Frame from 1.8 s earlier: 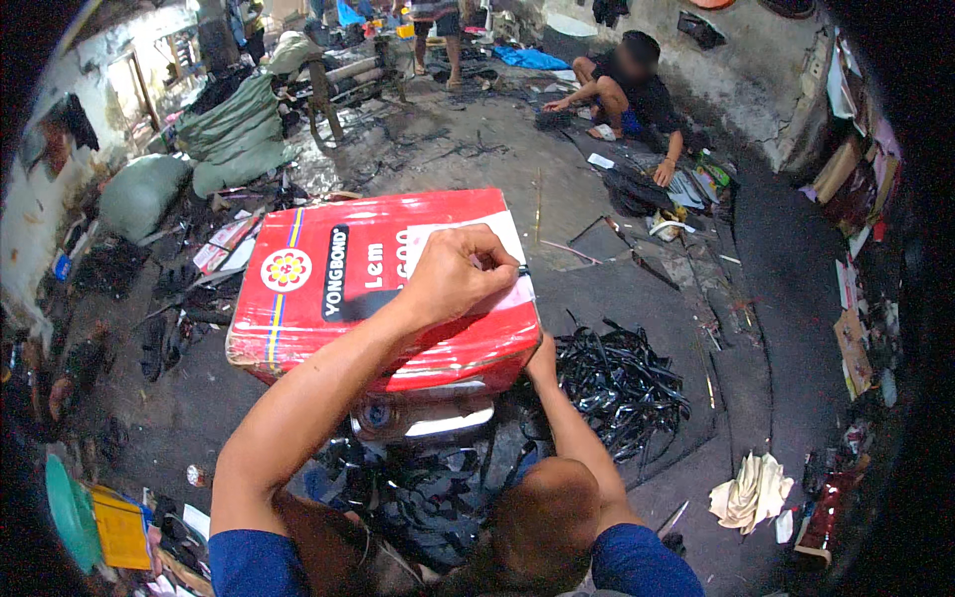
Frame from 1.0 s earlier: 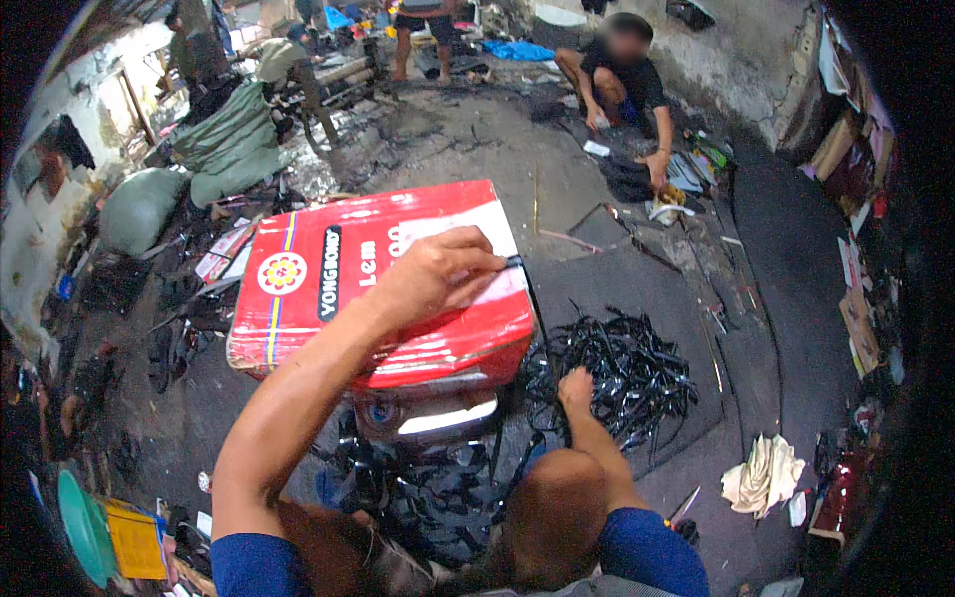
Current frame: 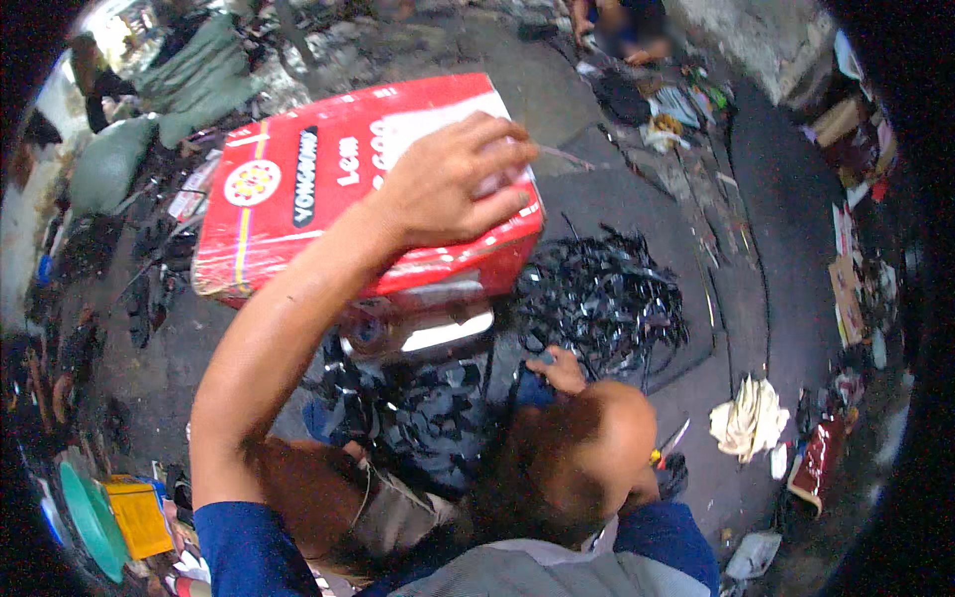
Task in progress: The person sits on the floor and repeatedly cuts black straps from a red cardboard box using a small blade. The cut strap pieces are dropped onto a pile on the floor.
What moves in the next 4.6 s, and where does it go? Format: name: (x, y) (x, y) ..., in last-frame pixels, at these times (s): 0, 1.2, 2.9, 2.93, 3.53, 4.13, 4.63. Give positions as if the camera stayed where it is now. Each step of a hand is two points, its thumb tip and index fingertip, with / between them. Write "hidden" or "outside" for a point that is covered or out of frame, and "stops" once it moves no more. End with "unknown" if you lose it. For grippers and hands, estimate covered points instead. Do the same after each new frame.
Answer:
left hand: (521, 197)/(538, 156) (518, 374)/(513, 311) (481, 175)/(476, 159) (478, 175)/(474, 161) (487, 179)/(486, 161) (488, 168)/(484, 163) (513, 158)/(510, 155)
right hand: (529, 363)/(544, 365) (515, 358)/(513, 349) (499, 169)/(504, 154) (501, 171)/(504, 156) (515, 174)/(512, 153) (522, 161)/(525, 130) (546, 143)/(546, 153)

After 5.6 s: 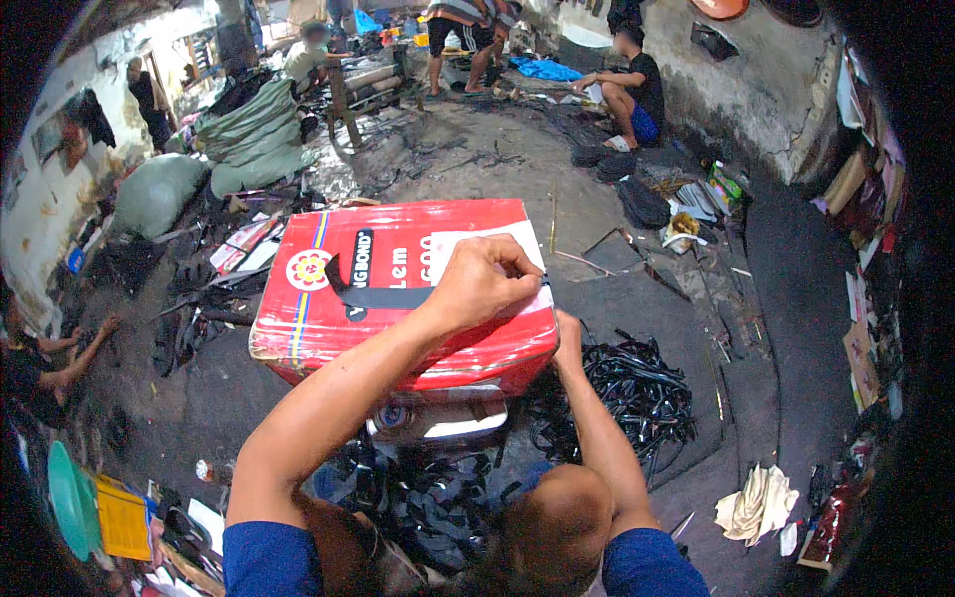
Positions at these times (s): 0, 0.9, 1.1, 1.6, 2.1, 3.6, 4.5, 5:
black strap: (410, 298) (536, 339) (536, 340) hidden hidden hidden hidden hidden
black strap: hidden hidden hidden hidden hidden (475, 353) (371, 298) (371, 300)
left hand: (531, 277)/(529, 277) (527, 282)/(536, 277) (519, 286)/(531, 280) (528, 304)/(542, 280) (485, 485)/(483, 459) (338, 421)/(350, 430) (245, 319)/(244, 323) (506, 286)/(500, 263)
right hand: (540, 307)/(538, 318) (550, 392)/(551, 395) (557, 393)/(557, 396) (573, 400)/(580, 404) (730, 345)/(732, 345) (656, 263)/(663, 256) (518, 277)/(526, 279) (512, 283)/(518, 263)

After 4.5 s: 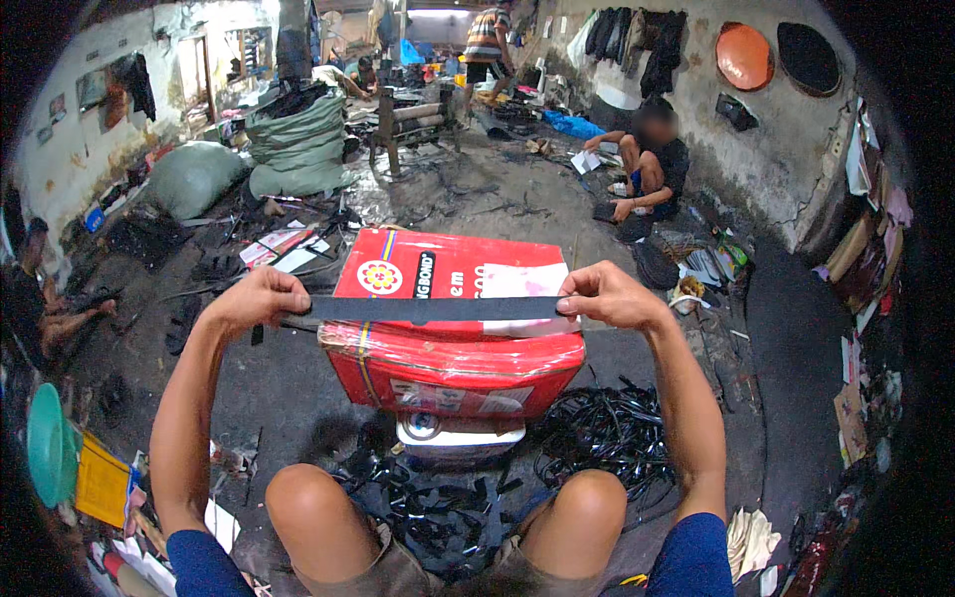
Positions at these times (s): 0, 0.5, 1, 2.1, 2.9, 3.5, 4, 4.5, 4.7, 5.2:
black strap: (436, 309) (428, 313) (430, 310) (431, 308) (447, 310) (434, 315) (550, 358) (567, 366) (576, 370) (603, 383)
left hand: (309, 307)/(306, 312) (545, 316)/(541, 298) (544, 317)/(543, 303) (544, 313)/(538, 310) (576, 313)/(572, 312) (565, 313)/(562, 312) (559, 311)/(557, 308) (571, 324)/(571, 318) (639, 374)/(635, 340) (490, 406)/(486, 418)
right hand: (558, 309)/(563, 313) (551, 314)/(557, 299) (560, 318)/(563, 303) (560, 315)/(566, 300) (590, 308)/(589, 325) (563, 317)/(563, 329) (552, 399)/(553, 407) (608, 406)/(611, 412) (630, 351)/(632, 353) (732, 309)/(733, 316)

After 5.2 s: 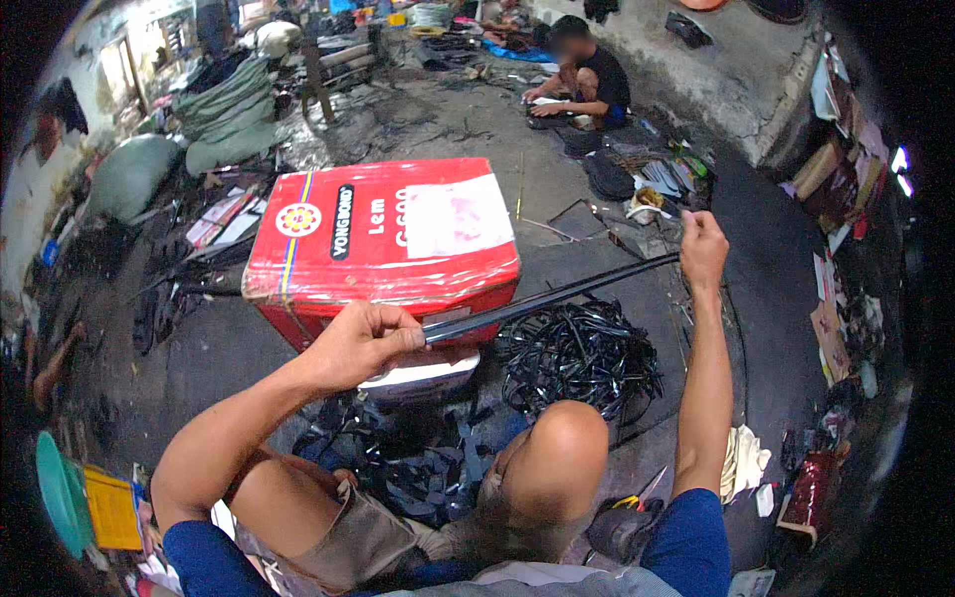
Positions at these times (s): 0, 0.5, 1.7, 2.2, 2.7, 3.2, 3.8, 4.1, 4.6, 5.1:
black strap: (549, 297) (561, 323) (498, 351) (370, 236) (346, 245) (354, 242) (359, 240) (358, 242) (358, 239) (368, 243)
left hand: (424, 335)/(423, 349) (441, 366)/(419, 390) (501, 379)/(507, 373) (253, 251)/(247, 261) (467, 232)/(462, 216) (472, 235)/(470, 225) (481, 239)/(480, 227) (479, 235)/(475, 228) (474, 229)/(472, 227) (505, 228)/(501, 227)
right hand: (688, 212)/(691, 221) (699, 217)/(706, 224) (525, 347)/(526, 336) (517, 222)/(519, 224) (477, 230)/(484, 206) (497, 236)/(498, 222) (500, 237)/(500, 222) (501, 229)/(504, 221) (504, 213)/(514, 220) (522, 220)/(523, 235)

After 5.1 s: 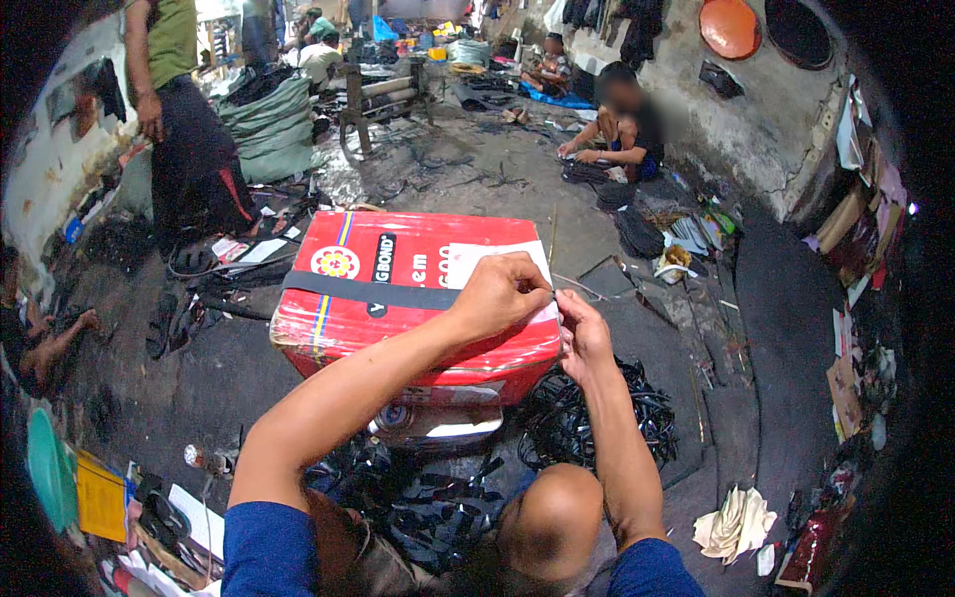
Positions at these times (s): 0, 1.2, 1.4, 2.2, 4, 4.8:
black strap: (403, 296) (406, 294) (547, 322) (550, 349) hidden hidden
black strap: hidden hidden hidden hidden (461, 371) (424, 297)
left hand: (545, 295)/(541, 292) (538, 291)/(536, 289) (539, 293)/(537, 291) (535, 300)/(547, 294) (361, 424)/(370, 394) (301, 314)/(300, 321)
right hand: (561, 286)/(561, 301) (537, 329)/(534, 340) (537, 379)/(535, 388) (556, 415)/(560, 417) (574, 386)/(574, 345) (559, 294)/(561, 302)

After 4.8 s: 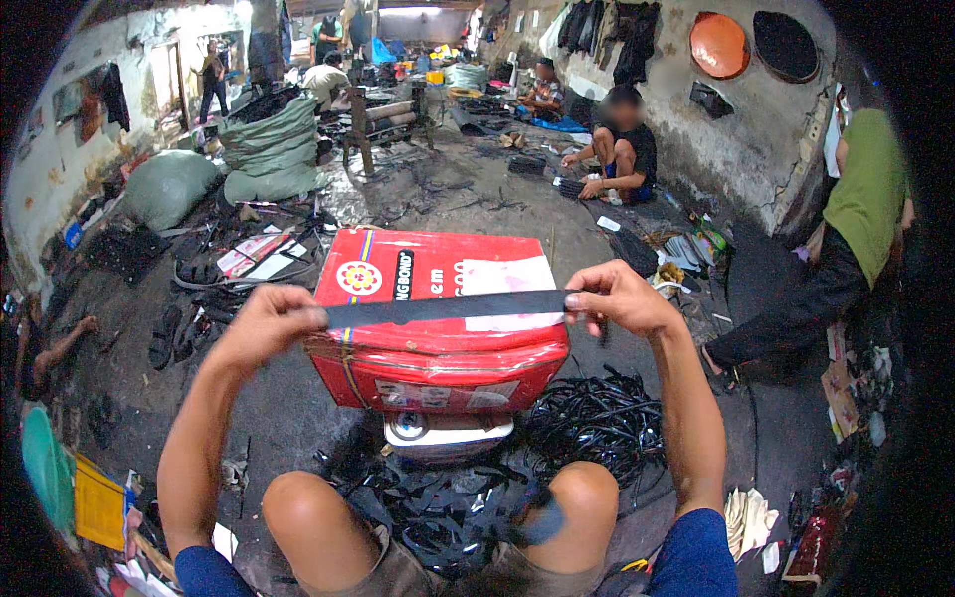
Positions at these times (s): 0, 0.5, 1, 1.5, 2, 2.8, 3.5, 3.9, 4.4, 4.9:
black strap: (445, 307) (399, 312) (407, 311) (411, 305) (411, 300) (419, 303) (414, 309) (424, 313) (537, 352) (530, 367)
left hand: (326, 323)/(325, 329) (502, 295)/(503, 256) (526, 307)/(522, 293) (526, 310)/(523, 300) (527, 310)/(523, 300) (538, 302)/(534, 297) (543, 301)/(539, 300) (545, 303)/(542, 304) (541, 303)/(541, 301) (546, 305)/(551, 301)
right hand: (565, 303)/(567, 311) (519, 304)/(525, 281) (542, 308)/(541, 289) (547, 311)/(545, 298) (543, 307)/(544, 296) (554, 286)/(552, 305) (546, 264)/(551, 277) (541, 341)/(540, 349) (537, 386)/(537, 395) (538, 427)/(538, 431)

